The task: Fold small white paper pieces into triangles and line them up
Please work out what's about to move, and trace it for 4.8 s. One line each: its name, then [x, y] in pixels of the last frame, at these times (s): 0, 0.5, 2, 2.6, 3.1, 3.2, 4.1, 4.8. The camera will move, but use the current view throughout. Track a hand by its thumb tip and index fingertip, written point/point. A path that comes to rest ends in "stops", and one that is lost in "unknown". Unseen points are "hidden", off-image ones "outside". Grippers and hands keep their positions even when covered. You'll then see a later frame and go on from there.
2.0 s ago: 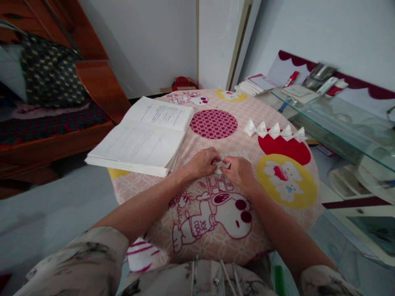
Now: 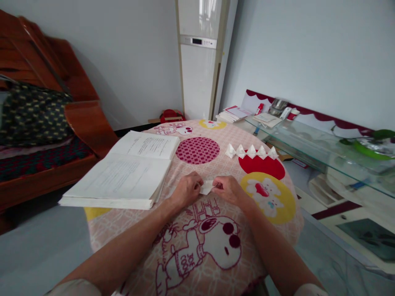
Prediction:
small folded white paper triangle: [207, 187] [228, 165] [238, 165] stops
left hand: [196, 185]/[202, 187] [200, 178]/[202, 174] [197, 180]/[200, 180] [181, 174]/[182, 176] [160, 178]/[159, 172] [160, 178]/[158, 172] [167, 164]/[162, 160] [165, 164]/[163, 161]
right hand: [214, 190]/[213, 190] [233, 173]/[230, 174] [216, 183]/[217, 184] stops

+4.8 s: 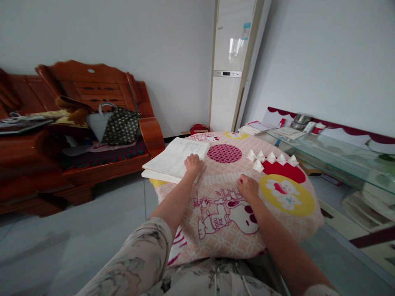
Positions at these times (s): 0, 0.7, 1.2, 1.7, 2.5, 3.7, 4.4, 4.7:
left hand: [200, 160]/[197, 159] [202, 162]/[200, 158] [194, 160]/[194, 161] [187, 178]/[190, 174] [190, 172]/[192, 173] stops

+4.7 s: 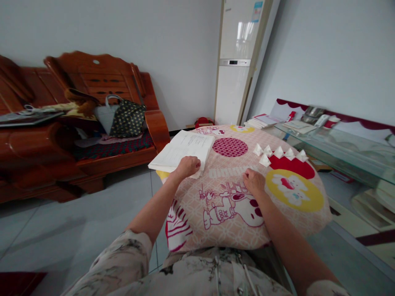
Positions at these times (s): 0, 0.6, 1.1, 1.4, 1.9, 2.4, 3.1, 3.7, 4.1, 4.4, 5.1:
white printed paper sheet: hidden hidden hidden hidden hidden hidden [200, 152] [201, 150] [199, 151] [220, 149] [236, 173]
left hand: [196, 167]/[198, 168] [202, 168]/[198, 166] [196, 165]/[196, 166] [196, 159]/[195, 163] [204, 159]/[201, 156] [209, 163]/[206, 158] [208, 158]/[206, 157] [204, 160]/[203, 160] [194, 145]/[196, 147] [229, 170]/[231, 170] [237, 182]/[235, 186]
right hand: [245, 174]/[246, 177] [245, 174]/[246, 177] [245, 174]/[246, 177] [244, 174]/[245, 177] [244, 174]/[246, 177] [244, 174]/[245, 177] [245, 174]/[245, 177] [245, 174]/[245, 177] [245, 174]/[245, 177] [249, 171]/[251, 163] [251, 183]/[250, 182]

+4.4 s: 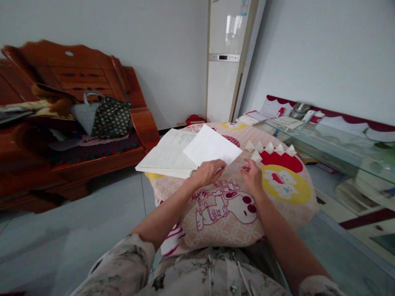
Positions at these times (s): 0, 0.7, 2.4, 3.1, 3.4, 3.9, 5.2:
white printed paper sheet: [212, 148] [229, 172] stops
left hand: [222, 169]/[223, 169] [229, 180]/[228, 185] unknown
right hand: [241, 168]/[243, 160] [244, 180]/[243, 179] [245, 168]/[247, 172] stops

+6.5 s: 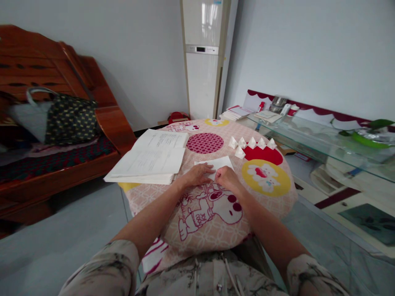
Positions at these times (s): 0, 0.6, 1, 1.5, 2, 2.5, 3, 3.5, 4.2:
white printed paper sheet: [214, 168] [216, 170] [213, 168] [213, 170] [212, 171] [216, 170] [214, 171] [214, 171] [208, 161]
left hand: [210, 182]/[214, 172] [211, 181]/[215, 171] [212, 181]/[221, 182] [201, 186]/[207, 188] [189, 175]/[193, 179] [218, 180]/[221, 171] [217, 173]/[224, 158] [211, 163]/[213, 164] [207, 147]/[211, 141]
right hand: [217, 180]/[215, 181] [242, 173]/[239, 174] [223, 176]/[219, 177] [222, 175]/[218, 176] [225, 172]/[222, 173] [236, 166]/[233, 164] [228, 170]/[226, 165] [220, 173]/[222, 169] [221, 157]/[225, 162]

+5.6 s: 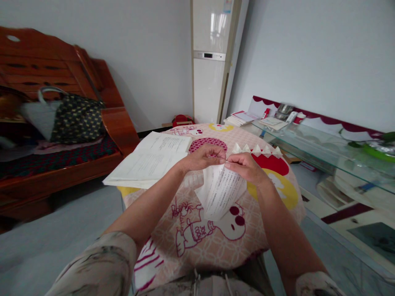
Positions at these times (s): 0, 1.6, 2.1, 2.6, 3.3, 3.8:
left hand: [228, 162]/[221, 164] [212, 177]/[212, 168] stops
right hand: [225, 165]/[237, 171] [240, 167]/[240, 171] [243, 171]/[241, 173] [242, 173]/[245, 177] [245, 177]/[248, 180] [249, 180]/[249, 183]

